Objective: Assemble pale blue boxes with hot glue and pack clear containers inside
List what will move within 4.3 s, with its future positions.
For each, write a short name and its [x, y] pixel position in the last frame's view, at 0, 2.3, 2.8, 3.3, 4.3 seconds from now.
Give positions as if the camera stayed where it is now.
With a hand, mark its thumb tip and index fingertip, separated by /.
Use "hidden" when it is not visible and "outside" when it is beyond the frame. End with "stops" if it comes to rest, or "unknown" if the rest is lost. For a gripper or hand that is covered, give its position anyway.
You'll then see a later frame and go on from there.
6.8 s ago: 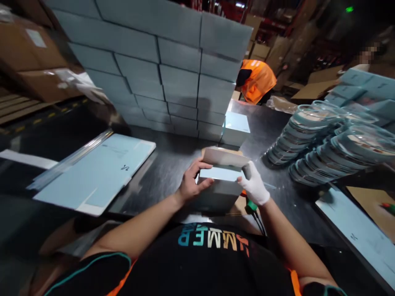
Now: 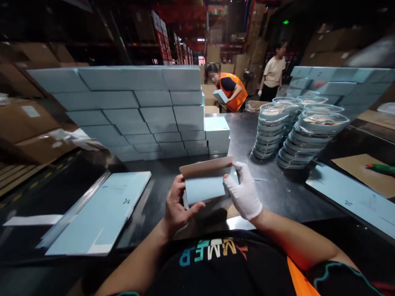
green hot glue gun: hidden hidden [246, 189] [247, 202] [247, 202]
left hand: [203, 204]/[192, 186] [204, 183]/[196, 172] [197, 177]/[194, 168] [205, 185]/[198, 170] unknown

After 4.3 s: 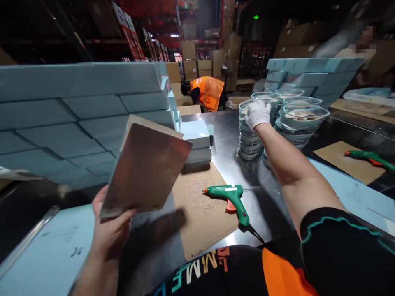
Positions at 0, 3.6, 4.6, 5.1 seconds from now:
pale blue box: hidden [191, 219] [186, 224] [194, 148]
right hand: [245, 112]/[249, 110] [236, 188]/[239, 197] [209, 217]/[199, 213] unknown

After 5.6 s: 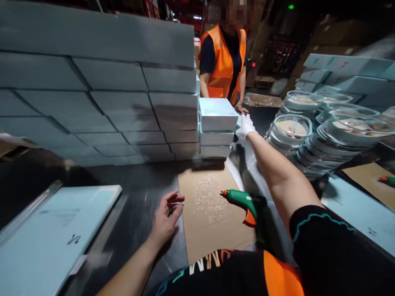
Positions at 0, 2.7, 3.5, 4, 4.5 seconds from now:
pale blue box: [56, 238] [222, 179] [192, 205] [200, 200] [194, 199]
left hand: [180, 203]/[175, 193] [216, 227]/[204, 192] [169, 264]/[154, 234] [179, 262]/[155, 234] [185, 261]/[160, 222]

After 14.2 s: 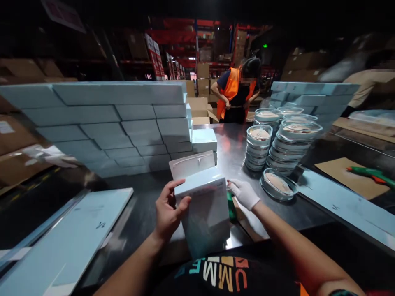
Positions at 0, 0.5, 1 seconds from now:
pale blue box: [204, 210] [207, 202] [202, 197]
green hot glue gun: [231, 202] [230, 214] [230, 214]
left hand: [190, 195]/[183, 183] [198, 202]/[192, 188] [196, 203]/[200, 189]
right hand: [223, 182]/[229, 189] [218, 187]/[218, 171] [217, 192]/[213, 187]

